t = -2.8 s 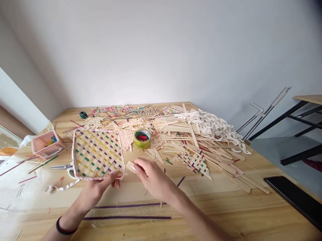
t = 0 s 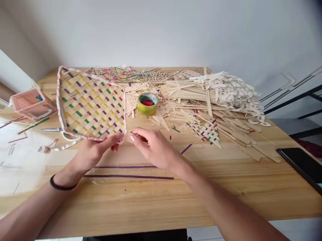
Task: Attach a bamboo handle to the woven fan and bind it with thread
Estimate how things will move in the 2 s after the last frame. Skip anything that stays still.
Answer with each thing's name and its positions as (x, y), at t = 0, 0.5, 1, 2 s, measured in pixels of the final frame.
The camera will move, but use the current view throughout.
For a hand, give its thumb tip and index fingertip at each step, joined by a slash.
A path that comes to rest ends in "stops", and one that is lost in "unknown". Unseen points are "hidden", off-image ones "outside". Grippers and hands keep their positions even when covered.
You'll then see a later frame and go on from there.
woven bamboo fan: (92, 107) (87, 108) (74, 105) (63, 102)
flat bamboo handle: (133, 136) (133, 133) (130, 130) (129, 134)
left hand: (119, 133)/(112, 149) (120, 131)/(114, 145) (116, 127)/(109, 145) (118, 127)/(116, 135)
right hand: (129, 136)/(136, 146) (128, 135)/(136, 147) (128, 134)/(129, 146) (133, 135)/(134, 139)

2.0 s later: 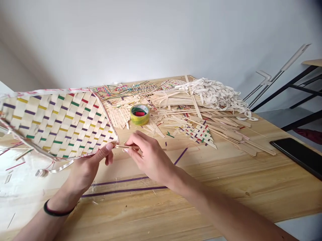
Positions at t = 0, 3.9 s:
woven bamboo fan: (60, 125) (69, 125)
left hand: (112, 142)/(112, 150) (113, 144)/(108, 157)
right hand: (128, 148)/(129, 152) (125, 147)/(116, 152)

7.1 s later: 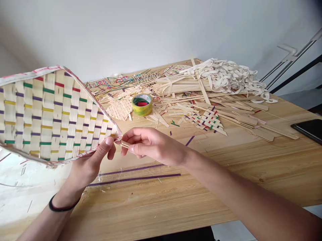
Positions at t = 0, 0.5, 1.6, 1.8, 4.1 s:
woven bamboo fan: hidden hidden (88, 122) (92, 123) (55, 119)
flat bamboo handle: (126, 145) (125, 144) (123, 140) (121, 140) (91, 127)
white-handled scissors: hidden hidden (58, 145) (58, 145) (111, 97)
right hand: (124, 151)/(122, 146) (120, 149)/(121, 148) (124, 135)/(130, 125) (124, 135)/(129, 124) (119, 115)/(122, 101)

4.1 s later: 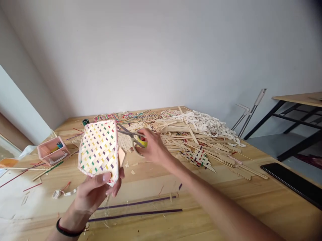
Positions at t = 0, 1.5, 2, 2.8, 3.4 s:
woven bamboo fan: (100, 150) (83, 147) (87, 147) (101, 145) (88, 147)
flat bamboo handle: (121, 158) (124, 160) (127, 157) (130, 164) (121, 174)
white-handled scissors: (132, 135) (168, 149) (166, 150) (161, 156) (162, 159)
left hand: (111, 174)/(119, 158) (114, 176)/(109, 171) (118, 172)/(115, 174) (125, 167)/(120, 169) (118, 158)/(118, 163)
right hand: (132, 147)/(135, 136) (171, 151)/(170, 146) (167, 153)/(166, 149) (161, 161)/(161, 154) (160, 163)/(159, 157)

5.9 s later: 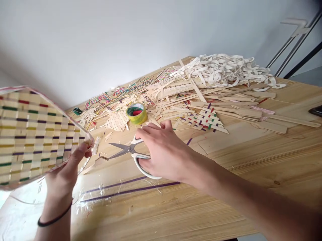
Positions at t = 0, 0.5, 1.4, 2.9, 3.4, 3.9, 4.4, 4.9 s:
woven bamboo fan: hidden hidden (66, 128) (96, 111) (118, 119) (112, 116) (83, 115) (53, 114)
flat bamboo handle: hidden hidden (101, 174) (105, 162) (108, 159) (103, 159) (82, 155) (69, 162)
white-handled scissors: (131, 149) (132, 150) (132, 154) (133, 148) (134, 147) (135, 148) (142, 145) (142, 141)
right hand: (137, 155)/(136, 144) (140, 155)/(138, 144) (142, 160)/(137, 149) (141, 155)/(139, 144) (142, 155)/(138, 144) (141, 158)/(140, 144) (149, 151)/(150, 148) (150, 145)/(150, 144)

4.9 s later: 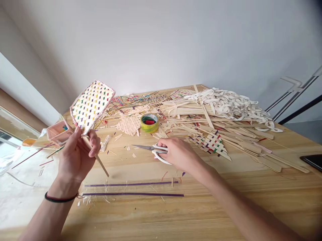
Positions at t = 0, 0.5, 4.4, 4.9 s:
woven bamboo fan: (92, 106) (107, 115) (137, 127) (133, 132)
flat bamboo handle: (94, 151) (111, 153) (161, 124) (156, 130)
left hand: (86, 125)/(88, 132) (103, 131)/(105, 132) unknown
right hand: (159, 154)/(159, 153) (156, 146)/(155, 149) (150, 139)/(160, 149) (145, 144)/(153, 154)

